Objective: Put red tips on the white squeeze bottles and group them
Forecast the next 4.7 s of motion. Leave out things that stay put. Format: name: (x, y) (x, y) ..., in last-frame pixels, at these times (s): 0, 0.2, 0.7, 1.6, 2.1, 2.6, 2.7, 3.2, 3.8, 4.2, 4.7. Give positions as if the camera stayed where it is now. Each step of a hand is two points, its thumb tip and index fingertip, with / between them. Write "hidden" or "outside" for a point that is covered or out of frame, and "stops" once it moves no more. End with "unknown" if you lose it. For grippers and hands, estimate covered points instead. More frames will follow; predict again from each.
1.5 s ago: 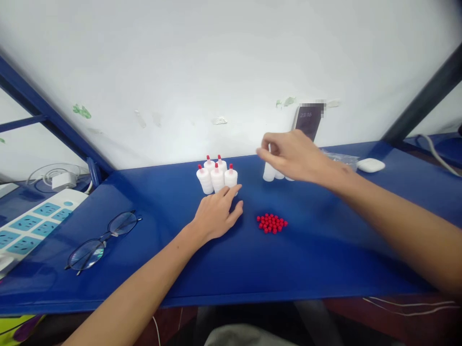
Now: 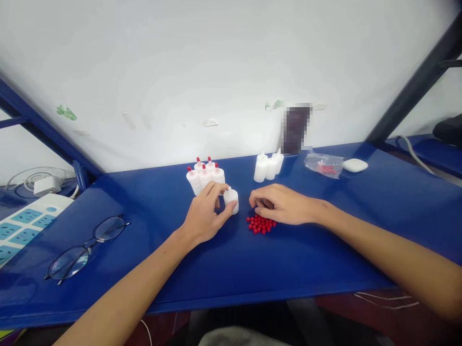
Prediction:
white bottle-shaped stack of nozzle caps: (231, 200) (229, 201) (227, 202) (225, 209) (225, 211) (226, 212) (227, 211) (225, 213) (222, 207) (221, 201) (219, 199)
left hand: (233, 202)/(230, 193) (232, 204)/(231, 197) (231, 209)/(235, 201) (232, 214)/(233, 213) (232, 214)/(233, 216) (235, 214)/(232, 216) (235, 214)/(233, 216) (234, 214)/(232, 217) (235, 209)/(230, 214) (233, 200)/(228, 210) (230, 197)/(228, 208)
right hand: (259, 210)/(258, 212) (261, 215)/(257, 214) (251, 218)/(250, 217) (249, 225)/(249, 221) (249, 221)/(248, 220) (250, 220)/(249, 220) (250, 219)/(249, 220) (254, 218)/(245, 219) (254, 218)/(246, 219) (257, 219)/(248, 221) (253, 220)/(250, 222)

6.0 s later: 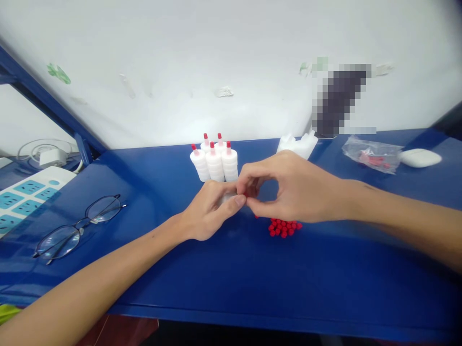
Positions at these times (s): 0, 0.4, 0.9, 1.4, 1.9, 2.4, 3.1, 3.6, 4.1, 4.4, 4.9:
white bottle-shaped stack of nozzle caps: (227, 198) (224, 196) (207, 190) (216, 200) (217, 195) (219, 187) (212, 198) (223, 197) (213, 197) (213, 205) (213, 213)
white nozzle cap: hidden hidden (238, 189) (237, 203) stops
small red tip: (246, 190) (247, 184) (247, 178) (236, 194) (236, 194) (236, 194) hidden hidden hidden hidden hidden
small red tip: hidden hidden hidden (240, 180) (235, 178) (229, 176) (236, 190) stops
small red tip: (255, 216) (255, 216) (255, 216) (255, 216) (255, 216) (255, 216) (244, 203) (235, 192) (226, 202) (225, 201) (235, 182)
left hand: (247, 197)/(232, 213) (248, 192)/(227, 213) (232, 196)/(228, 184) (238, 202)/(233, 197) (232, 197)/(220, 215) (216, 179)/(227, 187) (213, 186)/(218, 210) (216, 195)/(226, 206) (226, 196)/(227, 203) (238, 202)/(235, 210) (230, 213)/(229, 222)
right hand: (251, 203)/(244, 204) (248, 204)/(239, 207) (252, 191)/(247, 190) (247, 189)/(237, 186) (235, 202)/(222, 202) (241, 183)/(234, 186) (256, 213)/(261, 209) (241, 199)/(243, 199) (229, 204)/(231, 208) (232, 202)/(229, 206) (231, 208)/(230, 215)

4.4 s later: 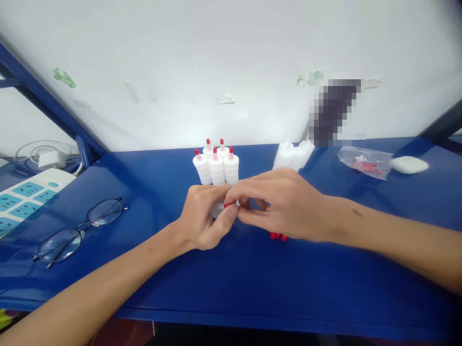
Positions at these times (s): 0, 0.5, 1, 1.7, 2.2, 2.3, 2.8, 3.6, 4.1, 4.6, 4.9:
white bottle-shaped stack of nozzle caps: (217, 209) (217, 217) (203, 192) hidden hidden hidden (219, 210) (216, 209) (215, 212) hidden hidden
small red tip: (228, 205) (238, 187) (247, 169) (239, 187) (239, 187) (239, 187) (239, 187) (239, 187) (239, 187) (239, 187) hidden
left hand: (241, 206)/(238, 214) (234, 216)/(232, 225) (207, 183)/(211, 186) (224, 189)/(218, 208) (227, 187)/(217, 209) (226, 187)/(216, 210) (243, 206)/(241, 223) (245, 203)/(231, 227) (237, 218)/(239, 211) (242, 222)/(245, 224) (251, 226)/(252, 213)
right hand: (235, 206)/(232, 210) (234, 211)/(233, 219) (242, 177)/(247, 175) (266, 215)/(288, 214) (269, 213)/(288, 218) (266, 210)/(284, 215) (240, 214)/(252, 218) (241, 209)/(246, 210) (237, 210)/(238, 215) (249, 175)/(260, 179) (239, 184)/(249, 190)

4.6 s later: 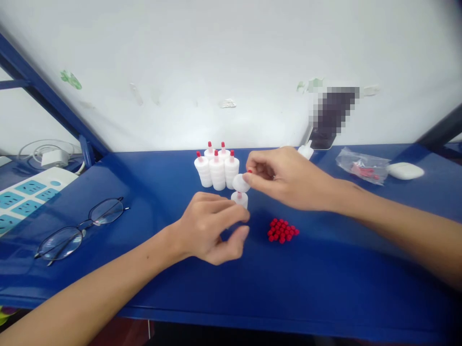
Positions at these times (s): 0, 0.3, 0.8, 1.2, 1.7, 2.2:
white nozzle cap: (240, 202) (238, 202) (214, 188) (203, 185) (203, 189) (203, 189)
left hand: (243, 223)/(245, 225) (252, 227)/(253, 215) (238, 208)/(219, 209) (239, 203)/(223, 212) (241, 204)/(243, 217) (250, 213)/(248, 191)
right hand: (250, 177)/(261, 182) (240, 186)/(250, 192) (280, 216)/(276, 220) (282, 215)/(275, 224) (280, 217)/(272, 222) (258, 195)/(256, 198)

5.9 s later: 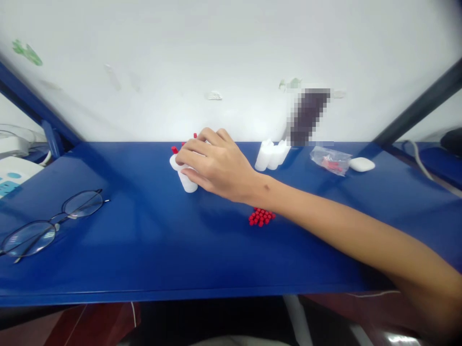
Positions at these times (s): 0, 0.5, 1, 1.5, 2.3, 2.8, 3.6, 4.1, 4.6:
second white bottle-shaped stack of nozzle caps: (263, 157) (263, 157) (263, 157) (266, 153) (231, 192) (230, 188) (231, 196) stops
right hand: (191, 161)/(181, 160) (189, 161)/(183, 158) (191, 165)/(188, 162) (275, 138)/(276, 133) (249, 177)/(249, 180) (265, 210)/(255, 207) (263, 207)/(257, 205) (263, 206)/(258, 205) (266, 204)/(258, 204)

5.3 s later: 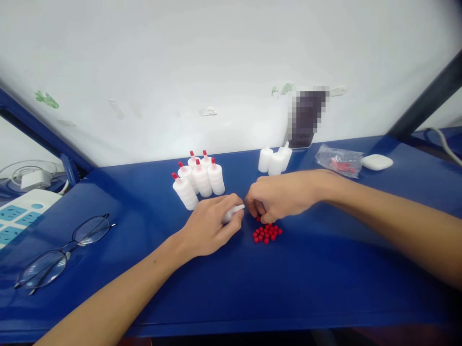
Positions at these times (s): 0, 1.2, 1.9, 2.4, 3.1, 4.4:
second white bottle-shaped stack of nozzle caps: (232, 213) hidden hidden (218, 204) (219, 214) hidden
white nozzle cap: hidden hidden hidden (223, 200) (234, 208) (234, 208)
small red tip: hidden (235, 201) (230, 196) (226, 193) (231, 200) hidden
left hand: (240, 213)/(239, 216) (232, 202)/(228, 224) (225, 200)/(220, 227) (218, 187)/(227, 202) (224, 192)/(227, 219) (224, 203)/(229, 213)
right hand: (266, 222)/(260, 222) (238, 209)/(234, 213) (229, 212)/(215, 218) (231, 200)/(226, 199) (239, 191)/(228, 188) (227, 213)/(213, 214)

